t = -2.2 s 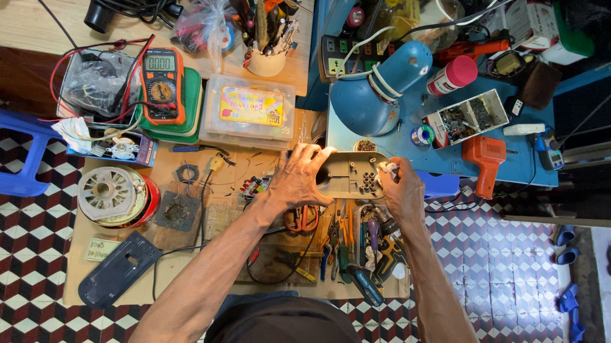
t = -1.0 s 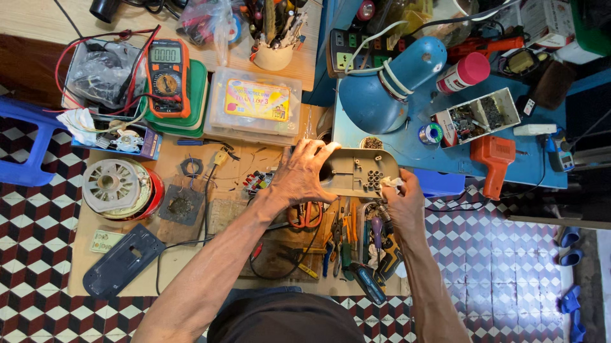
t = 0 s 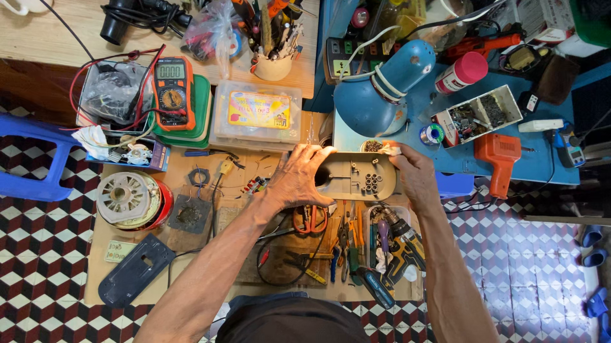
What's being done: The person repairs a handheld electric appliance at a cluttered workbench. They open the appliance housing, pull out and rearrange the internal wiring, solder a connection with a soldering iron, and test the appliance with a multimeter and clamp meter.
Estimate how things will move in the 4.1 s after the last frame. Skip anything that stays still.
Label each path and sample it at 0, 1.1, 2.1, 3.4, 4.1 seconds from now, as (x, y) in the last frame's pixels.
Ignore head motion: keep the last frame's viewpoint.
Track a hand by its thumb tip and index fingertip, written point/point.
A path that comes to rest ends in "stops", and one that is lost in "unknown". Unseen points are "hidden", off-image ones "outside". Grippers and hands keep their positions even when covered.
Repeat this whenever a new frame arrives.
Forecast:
beige plastic appliance housing: (355, 176) (361, 185) (354, 176) (343, 149) (343, 148)
crumpled white tissue: (390, 150) (392, 178) hidden hidden hidden
left hand: (331, 207)/(334, 149) (339, 213)/(345, 155) (342, 210)/(345, 154) (332, 177)/(314, 132) (334, 177)/(312, 136)
right hand: (395, 156)/(385, 146) (405, 180)/(408, 176) (354, 181)/(355, 177) (343, 162)/(366, 156) (341, 155)/(336, 150)

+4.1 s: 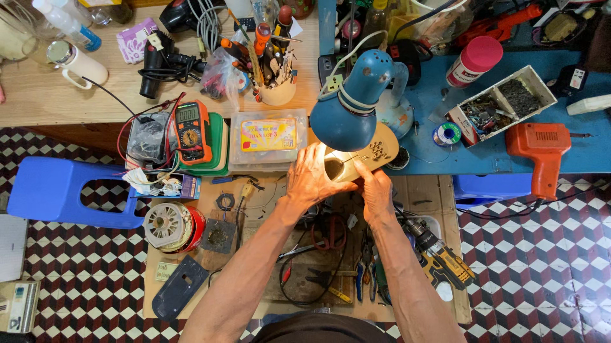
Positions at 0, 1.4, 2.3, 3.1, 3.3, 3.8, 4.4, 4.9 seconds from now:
left hand: (353, 187)/(327, 148) (351, 188)/(327, 133) (289, 200)/(326, 195) outside outside outside outside outside
right hand: (360, 163)/(357, 159) (354, 162)/(352, 157) (426, 207)/(383, 195) outside outside outside outside outside

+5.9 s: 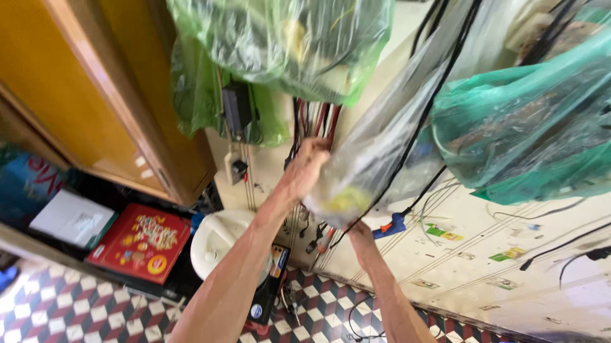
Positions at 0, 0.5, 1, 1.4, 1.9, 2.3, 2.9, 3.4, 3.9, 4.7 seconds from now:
orange and grey soldering iron with black cord: hidden (312, 229) (368, 214) (495, 106) outside (601, 11) (475, 203) (422, 332) outside outside
clear plastic bag with yellow contents: (372, 162) (484, 214) (412, 151) (395, 184) (388, 164) (388, 164) (388, 164) (388, 164) (388, 164) hidden
left hand: (330, 157)/(327, 143) (450, 291)/(449, 240) (392, 118)/(394, 124) (438, 93)/(435, 73) outside outside outside (452, 255)/(474, 245) outside outside
right hand: (344, 225)/(344, 222) (307, 235)/(302, 225) (357, 216)/(335, 224) (509, 6)/(489, 12) outside outside/(576, 37) (486, 261)/(471, 255) unknown

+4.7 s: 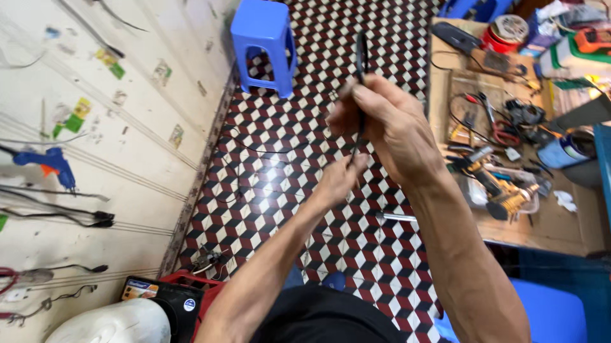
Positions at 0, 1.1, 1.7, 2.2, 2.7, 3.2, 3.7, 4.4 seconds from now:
orange and grey soldering iron with black cord: (361, 124) (430, 144) (433, 86) (479, 105) (572, 118) (567, 210) outside outside
left hand: (363, 156)/(359, 158) (421, 59)/(417, 101) (434, 1)/(428, 33) (455, 108)/(464, 131) (573, 114)/(573, 138) (574, 204)/(571, 204) outside outside
right hand: (364, 94)/(345, 97) (508, 245)/(500, 247) (425, 137)/(429, 143) (477, 116)/(503, 99) (568, 256)/(589, 251) outside outside outside

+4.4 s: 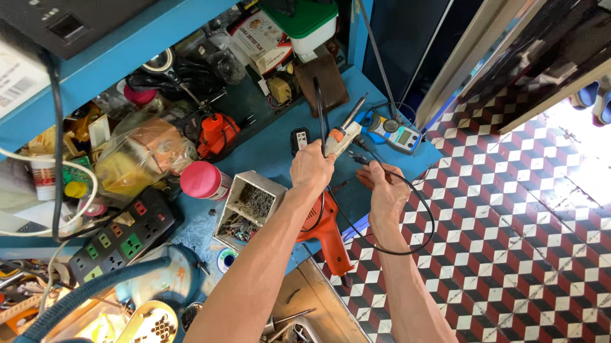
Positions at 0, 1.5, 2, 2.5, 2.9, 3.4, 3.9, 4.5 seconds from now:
orange and grey soldering iron with black cord: (336, 139) (337, 144) (339, 130) (282, 212) (243, 244) (232, 275) outside outside
left hand: (333, 154)/(322, 150) (333, 159)/(322, 151) (336, 150)/(325, 148) (285, 253)/(277, 208) (246, 291)/(240, 248) outside/(244, 301) outside outside
right hand: (374, 164)/(374, 166) (355, 166)/(354, 168) (403, 214)/(396, 200) (411, 255)/(399, 250) (328, 270)/(311, 267) (341, 335)/(307, 325) outside outside

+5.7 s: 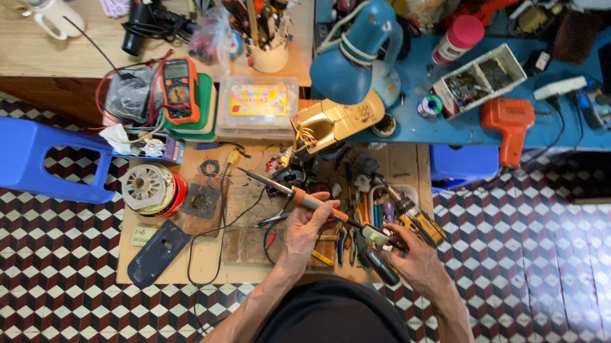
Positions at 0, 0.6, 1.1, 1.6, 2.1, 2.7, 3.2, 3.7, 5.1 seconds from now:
orange and grey soldering iron with black cord: (302, 198) (325, 225) (376, 211) (376, 203) (377, 200) (345, 208) (368, 218) (348, 223) (384, 194)
left hand: (324, 207)/(327, 195) (350, 238)/(353, 226) (404, 235)/(400, 233) (413, 217)/(399, 223) (407, 211)/(395, 221) (369, 212)/(365, 221) (391, 227)/(387, 231) (369, 231)/(370, 236) (418, 206)/(418, 201)
right hand: (385, 251)/(389, 229) (472, 289)/(476, 281) (463, 283)/(465, 278) (441, 266)/(438, 262) (444, 275)/(440, 271) (432, 275)/(430, 270) (432, 280)/(428, 275) (420, 271)/(418, 263) (460, 280)/(461, 282)

